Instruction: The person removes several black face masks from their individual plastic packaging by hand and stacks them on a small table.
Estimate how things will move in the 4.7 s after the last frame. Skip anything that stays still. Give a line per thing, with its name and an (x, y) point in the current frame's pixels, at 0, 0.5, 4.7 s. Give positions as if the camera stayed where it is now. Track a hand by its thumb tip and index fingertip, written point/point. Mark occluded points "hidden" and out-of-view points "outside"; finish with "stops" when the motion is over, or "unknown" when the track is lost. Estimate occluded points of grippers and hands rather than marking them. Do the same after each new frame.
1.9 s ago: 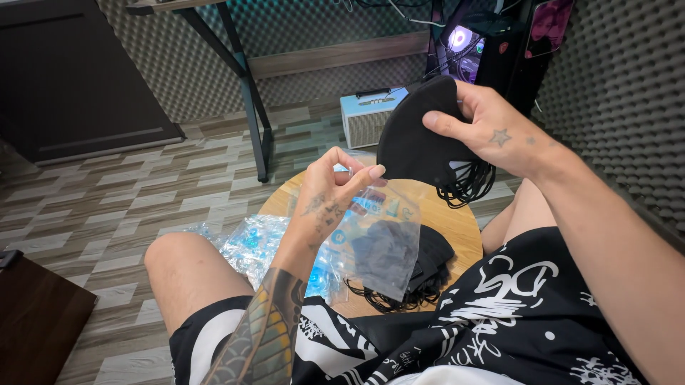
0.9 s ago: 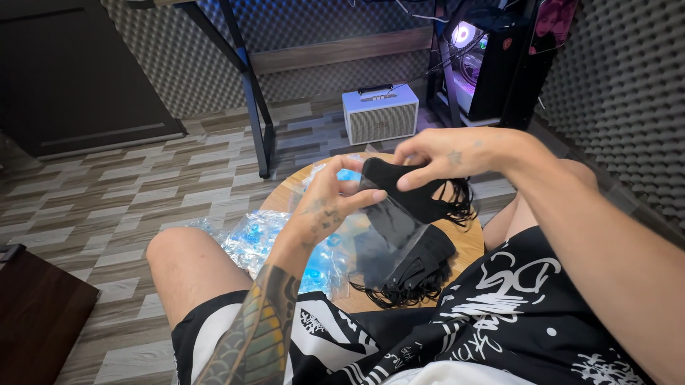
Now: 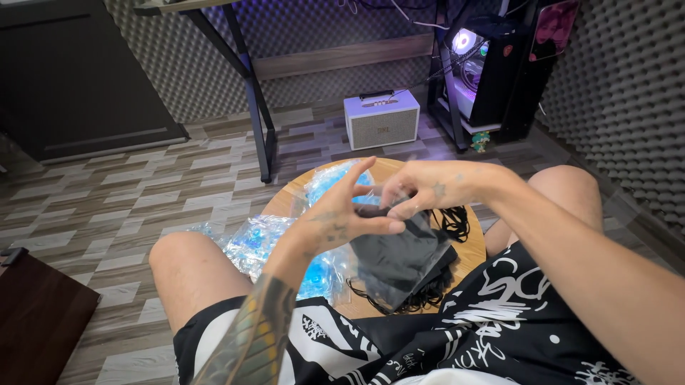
clear plastic bag: (396, 252) (399, 237) hidden
left hand: (402, 236)/(375, 159) (382, 229)/(378, 207) (362, 250)/(361, 253)
right hand: (392, 216)/(390, 220) (384, 211)/(386, 211) (617, 259)/(608, 262)

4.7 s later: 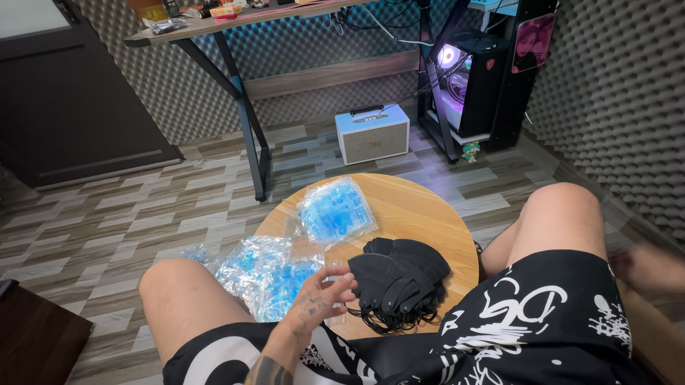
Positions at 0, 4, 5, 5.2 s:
left hand: (351, 271)/(352, 273) (342, 252)/(344, 254) (376, 276)/(341, 256) (381, 275)/(347, 256)

